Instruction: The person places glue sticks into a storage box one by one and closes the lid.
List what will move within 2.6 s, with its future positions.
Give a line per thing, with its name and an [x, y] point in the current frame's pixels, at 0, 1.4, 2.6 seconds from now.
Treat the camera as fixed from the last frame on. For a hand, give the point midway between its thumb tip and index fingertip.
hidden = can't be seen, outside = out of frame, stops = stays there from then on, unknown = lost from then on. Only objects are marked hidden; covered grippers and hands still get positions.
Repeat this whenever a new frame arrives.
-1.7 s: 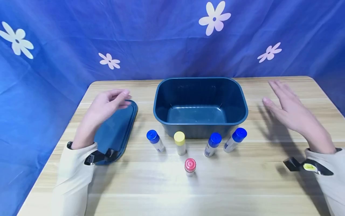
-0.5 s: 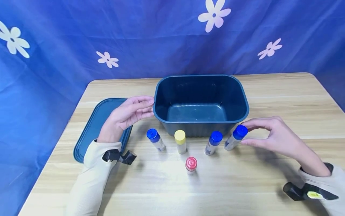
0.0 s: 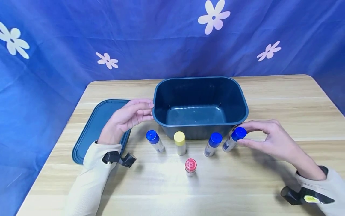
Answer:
blue-capped glue stick: [234, 139] [248, 133] [247, 114]
right hand: [230, 137] [251, 129] [252, 102]

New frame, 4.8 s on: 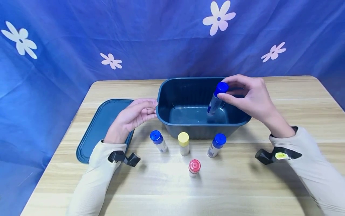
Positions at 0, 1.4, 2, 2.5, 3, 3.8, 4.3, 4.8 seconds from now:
blue-capped glue stick: [217, 100] [210, 105] stops
right hand: [213, 91] [203, 97] [220, 93] [242, 116] [235, 135] [213, 145] stops

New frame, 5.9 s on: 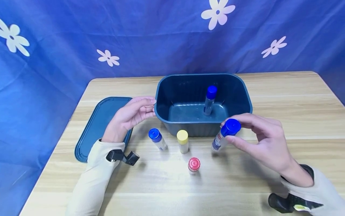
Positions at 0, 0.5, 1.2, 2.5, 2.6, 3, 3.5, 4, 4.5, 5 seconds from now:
blue-capped glue stick: [225, 135] [224, 131] [224, 126] [226, 95] [221, 94] [212, 100] [208, 107] stops
right hand: [221, 131] [219, 126] [219, 121] [223, 83] [217, 82] [203, 91] [201, 101] [202, 104] stops

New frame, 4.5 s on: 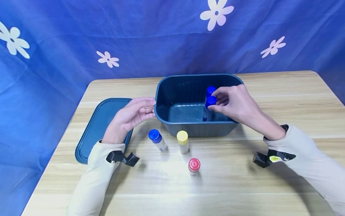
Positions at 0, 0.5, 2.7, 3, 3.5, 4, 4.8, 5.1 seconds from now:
left hand: [148, 102] [148, 103] [147, 102] [145, 103] [141, 114] [141, 129] [152, 141] [151, 141]

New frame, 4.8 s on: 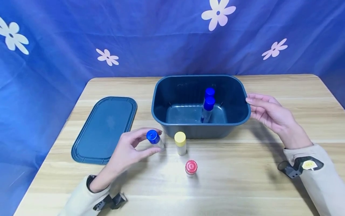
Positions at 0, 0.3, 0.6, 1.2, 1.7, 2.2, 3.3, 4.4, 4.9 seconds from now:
blue-capped glue stick: [156, 140] [156, 141] [155, 142] [153, 142] [150, 137] [150, 129] [164, 111] [184, 95] [192, 99]
left hand: [149, 141] [148, 141] [147, 142] [144, 141] [142, 135] [141, 127] [156, 107] [178, 90] [186, 94]

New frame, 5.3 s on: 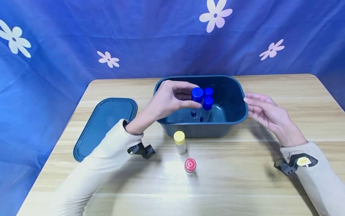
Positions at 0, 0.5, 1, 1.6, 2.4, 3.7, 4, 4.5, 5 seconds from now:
left hand: [191, 98] [190, 99] [190, 101] [192, 104] [191, 104] [165, 97] [161, 106] [159, 124] [162, 139]

